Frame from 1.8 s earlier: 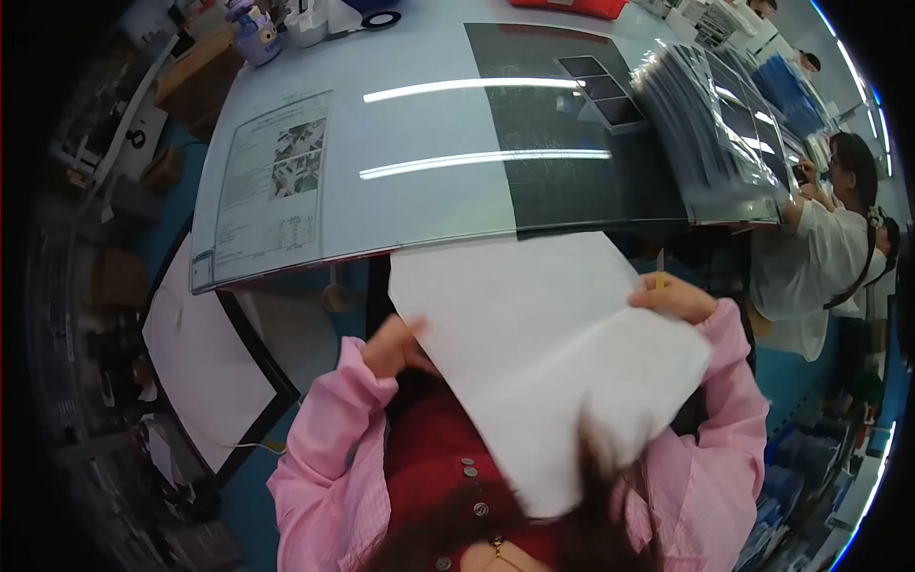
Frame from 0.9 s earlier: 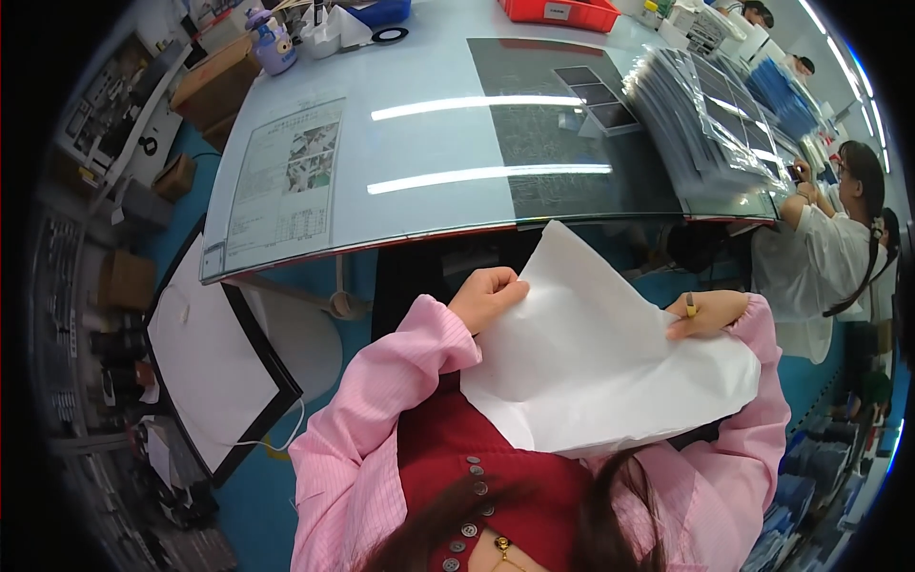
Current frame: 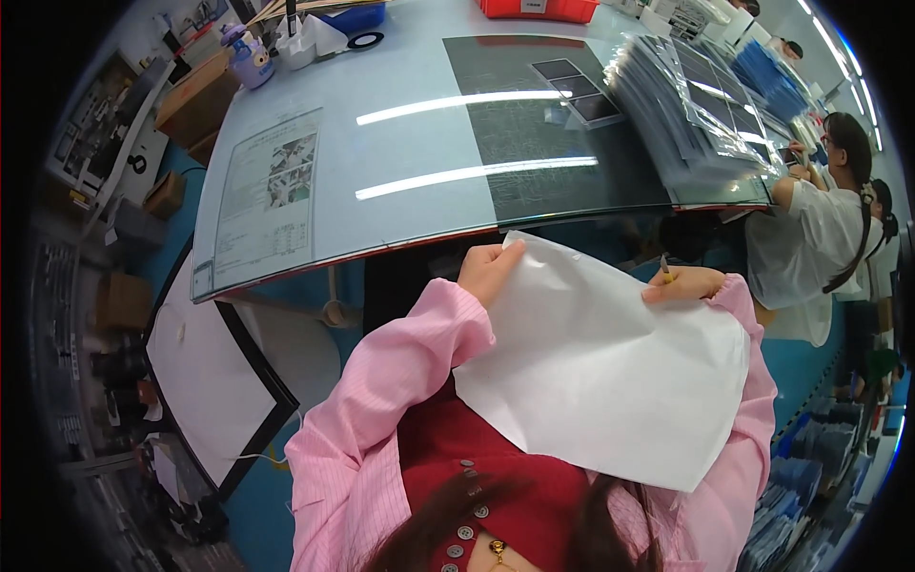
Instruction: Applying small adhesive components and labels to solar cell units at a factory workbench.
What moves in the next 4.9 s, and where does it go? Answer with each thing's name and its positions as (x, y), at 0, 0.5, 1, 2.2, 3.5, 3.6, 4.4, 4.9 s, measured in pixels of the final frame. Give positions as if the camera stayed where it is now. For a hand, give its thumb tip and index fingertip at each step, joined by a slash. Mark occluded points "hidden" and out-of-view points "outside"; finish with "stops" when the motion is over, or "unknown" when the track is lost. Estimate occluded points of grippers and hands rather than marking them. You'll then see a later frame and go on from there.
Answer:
large white paper sheet: (598, 360) (596, 357) (582, 335) (439, 238) (419, 185) (422, 186) (422, 167) (422, 167)
yellow craft knife: (666, 272) (658, 253) (659, 241) (558, 265) (520, 257) (513, 260) (424, 131) (348, 66)
left hand: (520, 240)/(523, 264) (505, 234)/(511, 252) (458, 327)/(458, 323) (374, 314)/(371, 299) (379, 297)/(384, 298) (380, 294)/(384, 293) (380, 235)/(393, 247) (438, 131)/(435, 133)
right hand: (641, 298)/(647, 312) (635, 280)/(639, 294) (630, 259)/(627, 268) (536, 257)/(531, 298) (492, 260)/(478, 287) (488, 259)/(472, 288) (416, 129)/(414, 114) (440, 78)/(448, 54)

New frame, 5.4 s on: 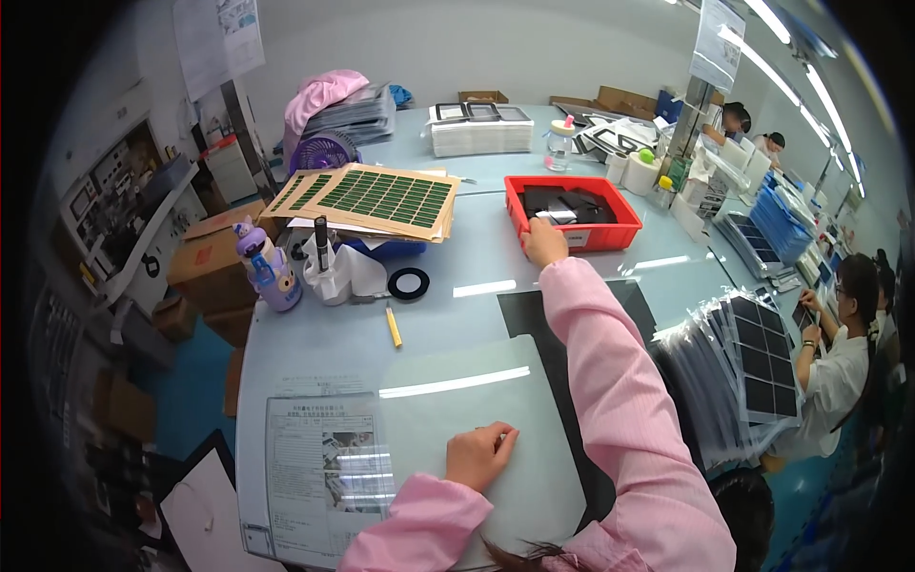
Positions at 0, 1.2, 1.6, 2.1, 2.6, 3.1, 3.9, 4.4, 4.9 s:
red plastic bin: (572, 212) (517, 225) stops
small sheet of three dark cells: hidden (620, 350) (631, 368) stops
large plastic sheet of dark cells: (763, 357) (763, 357) (763, 357) (772, 361) (759, 354) (747, 356) (731, 354) (759, 357) (759, 357)
left hand: (510, 435)/(505, 434) (496, 423)/(493, 428) (491, 425)/(490, 429) (489, 427)/(488, 433) (487, 428)/(486, 433) (485, 430)/(484, 436) (481, 429)/(479, 435) (478, 427)/(477, 431) outside
right hand: (517, 236)/(527, 229) (610, 378)/(638, 350) (696, 405)/(721, 370) (762, 401)/(766, 398) (759, 420)/(763, 418) (792, 430)/(790, 421) (785, 411)/(773, 407) (697, 432)/(699, 422) (517, 422)/(512, 419)

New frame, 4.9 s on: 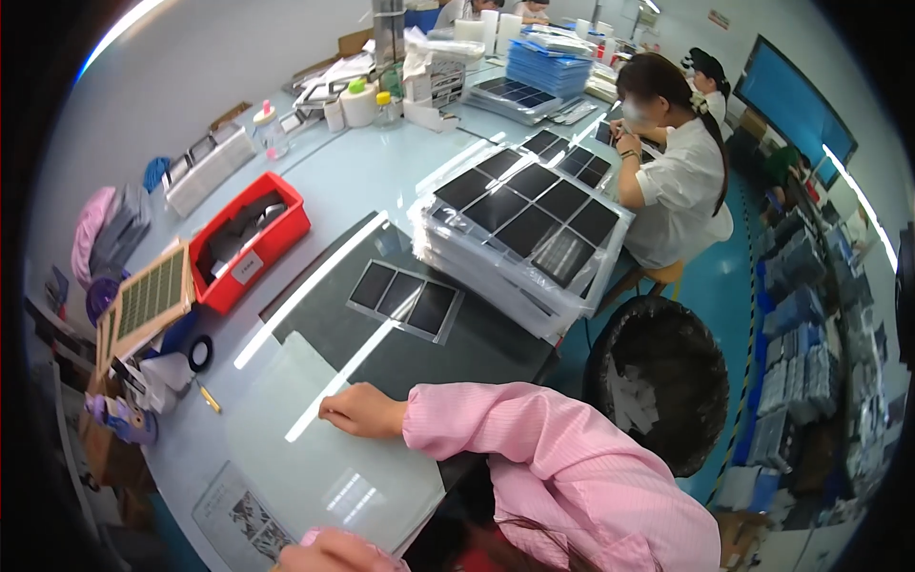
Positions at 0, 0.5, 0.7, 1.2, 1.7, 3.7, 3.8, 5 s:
left hand: outside outside outside outside (337, 335)/(349, 338) stops
right hand: (328, 416)/(324, 415) (332, 420)/(330, 418) (334, 423)/(332, 421) (352, 441)/(350, 439) (515, 79)/(522, 76) (555, 139)/(562, 141) stops

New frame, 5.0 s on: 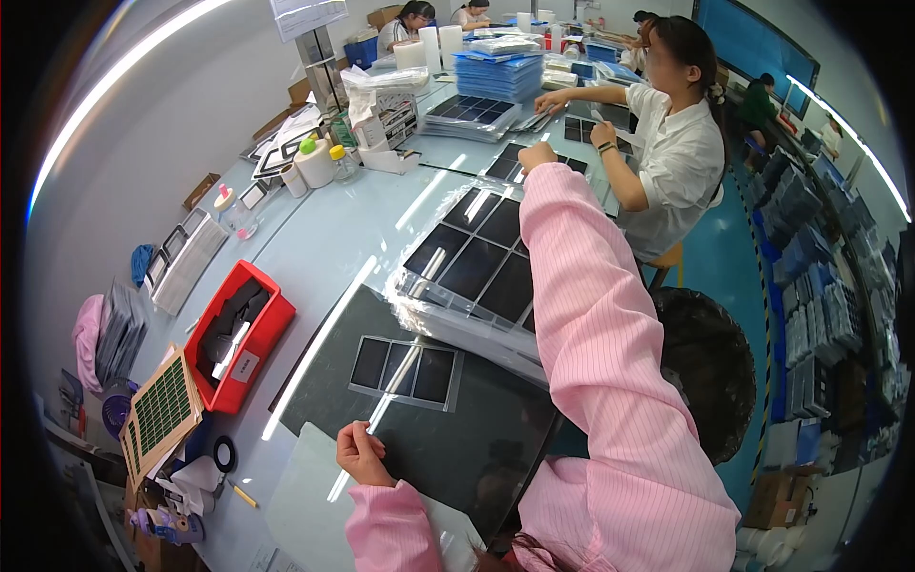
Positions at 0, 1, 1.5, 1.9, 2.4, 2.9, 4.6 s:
small sheet of three dark cells: (405, 372) (405, 372) (405, 372) (405, 372) (405, 372) (405, 372) (374, 545)
white strip full of green stickers: hidden hidden (516, 98) (494, 182) (404, 123) (299, 408) (275, 458)
white strip with few green stickers: hidden hidden hidden hidden hidden (339, 430) (314, 426)
right hand: (526, 153)/(533, 153) (543, 144)/(544, 151) (567, 122)/(562, 143) (546, 136)/(543, 151) (393, 142)/(383, 143) (309, 418)/(313, 407) (334, 476)/(330, 460)

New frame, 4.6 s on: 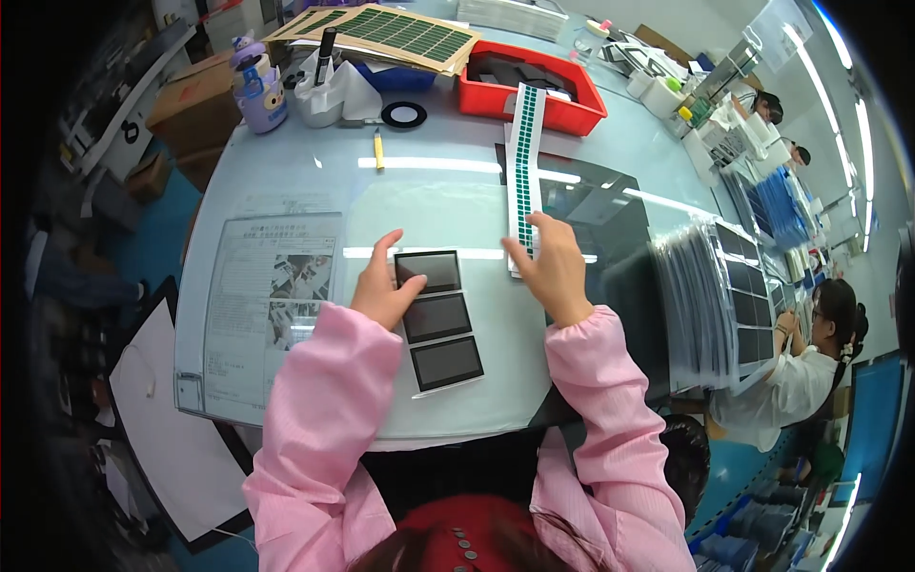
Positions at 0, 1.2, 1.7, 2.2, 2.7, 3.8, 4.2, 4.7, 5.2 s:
white strip full of green stickers: (525, 172) (482, 229) (461, 228) (459, 219) (615, 206) (583, 213) stops
left hand: (427, 281)/(408, 237) (464, 264)/(467, 259) (458, 269)/(462, 283) (455, 279)/(454, 291) (430, 267)/(430, 282) (503, 310)/(500, 313) (512, 303)/(505, 301) (510, 305)/(518, 296) (509, 300)/(499, 299)
right hand: (512, 242)/(523, 231) (533, 255)/(515, 257) (509, 269)/(505, 269) (505, 280)/(512, 278) (608, 230)/(614, 236) (516, 290)/(514, 298) (515, 286)/(507, 287) stops

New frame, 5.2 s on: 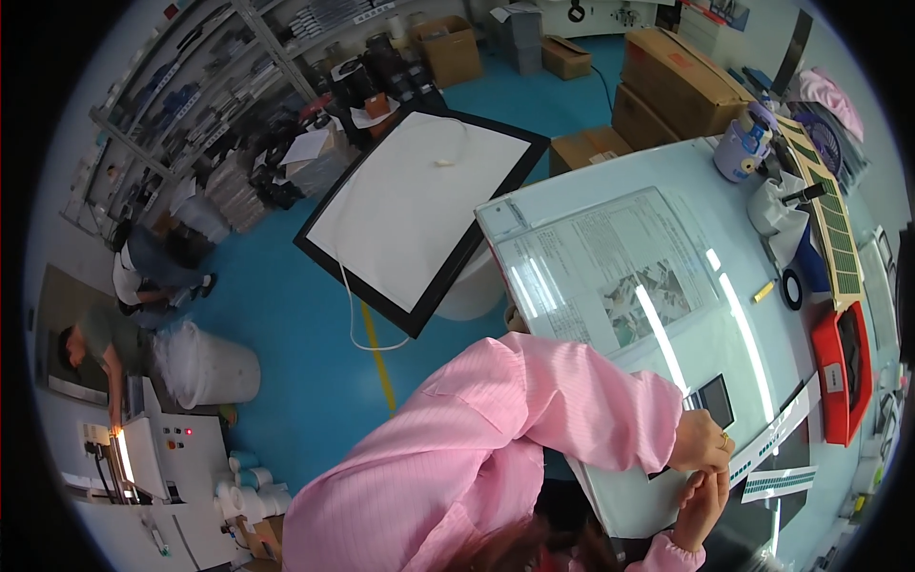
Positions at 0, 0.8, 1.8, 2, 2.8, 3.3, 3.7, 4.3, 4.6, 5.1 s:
small sheet of three dark cells: (686, 423) (686, 423) (686, 423) (686, 423) (686, 423) (686, 423) (677, 427) (675, 438) (683, 437) (682, 438)
left hand: (709, 472)/(708, 464) (612, 249)/(616, 240) (481, 240)/(488, 226) (482, 245)/(490, 229) (430, 223)/(430, 220) (669, 430)/(714, 398) (672, 446)/(720, 400) (695, 428)/(709, 391) (675, 441)/(719, 412) (662, 457)/(710, 429)
right hand: (716, 469)/(709, 463) (714, 471)/(707, 467) (714, 474)/(709, 469) (713, 475)/(707, 470) (691, 468)/(684, 462) (705, 465)/(698, 459) (709, 462)/(699, 460) (708, 462)/(697, 460) (714, 467)/(697, 478) (684, 481)/(665, 500)

